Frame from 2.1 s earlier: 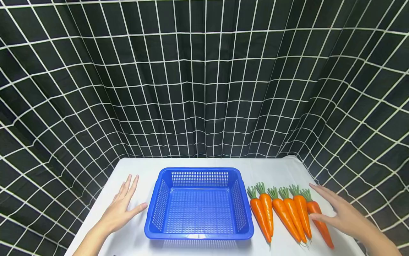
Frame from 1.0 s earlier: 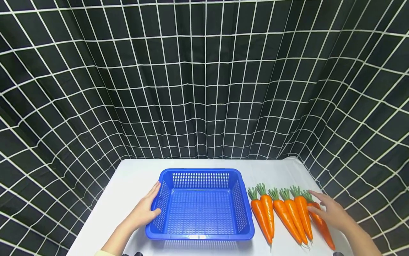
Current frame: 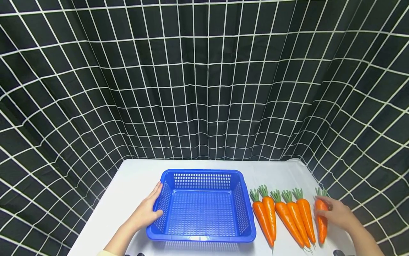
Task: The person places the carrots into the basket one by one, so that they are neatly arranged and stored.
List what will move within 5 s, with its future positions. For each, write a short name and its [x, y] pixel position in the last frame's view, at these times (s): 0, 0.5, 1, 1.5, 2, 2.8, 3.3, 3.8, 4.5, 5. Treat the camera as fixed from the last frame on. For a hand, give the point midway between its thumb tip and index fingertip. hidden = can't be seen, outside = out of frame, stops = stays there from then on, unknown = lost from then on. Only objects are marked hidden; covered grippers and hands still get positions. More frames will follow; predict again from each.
orange carrot with green top: [321, 219] [315, 208] [305, 198] [298, 193] [290, 190] [275, 187] [268, 187] [260, 187] [247, 188] [238, 188]
right hand: [319, 205] [316, 193] [306, 183] [300, 179] [292, 175] [276, 170] [270, 171] [262, 171] [249, 172] [239, 172]

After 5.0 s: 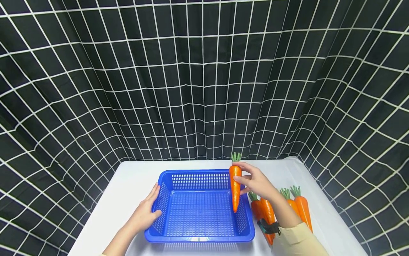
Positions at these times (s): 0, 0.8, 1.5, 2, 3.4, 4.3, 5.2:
orange carrot with green top: [235, 187] [221, 189] [208, 191] [199, 195] [178, 203] [172, 213] [173, 214]
right hand: [237, 172] [222, 174] [208, 178] [199, 182] [180, 190] [174, 202] [178, 198]

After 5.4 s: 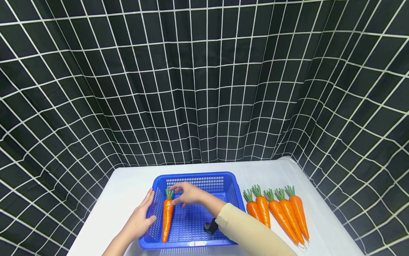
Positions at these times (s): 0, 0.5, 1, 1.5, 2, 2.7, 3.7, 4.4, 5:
right hand: [174, 198] [185, 186] [201, 179] [215, 174] [227, 175] [238, 174] [257, 177] [272, 181] [282, 185]

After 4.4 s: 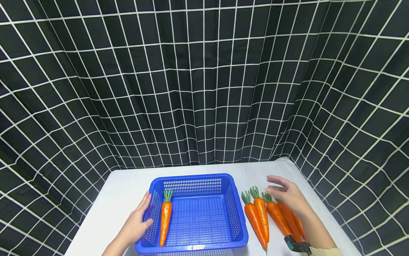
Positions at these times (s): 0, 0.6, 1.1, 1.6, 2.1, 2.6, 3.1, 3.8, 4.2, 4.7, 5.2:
orange carrot with green top: [297, 219] [297, 219] [297, 219] [297, 219] [295, 216] [294, 218] [295, 206] [274, 195] [261, 193] [248, 192] [236, 190]
right hand: [270, 183] [280, 186] [292, 192] [296, 198] [298, 204] [295, 206] [302, 193] [285, 182] [273, 178] [260, 176] [248, 175]

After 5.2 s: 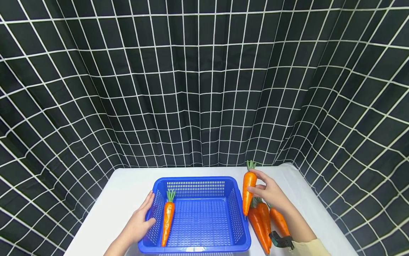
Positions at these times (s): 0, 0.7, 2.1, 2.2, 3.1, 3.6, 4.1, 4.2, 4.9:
orange carrot with green top: [248, 192] [238, 191] [205, 195] [202, 196] [185, 208] [181, 217] [180, 221] stops
right hand: [252, 179] [241, 178] [208, 182] [205, 183] [187, 196] [182, 205] [181, 209] [182, 208] [192, 191]

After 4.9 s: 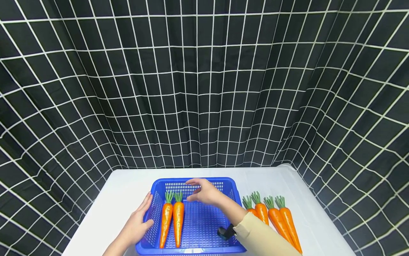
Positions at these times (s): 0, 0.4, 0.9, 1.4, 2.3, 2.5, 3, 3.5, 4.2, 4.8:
orange carrot with green top: [289, 227] [289, 227] [289, 227] [289, 227] [289, 227] [289, 227] [289, 227] [289, 227] [288, 229] [286, 216]
right hand: [190, 192] [198, 187] [213, 182] [229, 181] [257, 185] [262, 187] [279, 194] [291, 208] [285, 214] [287, 203]

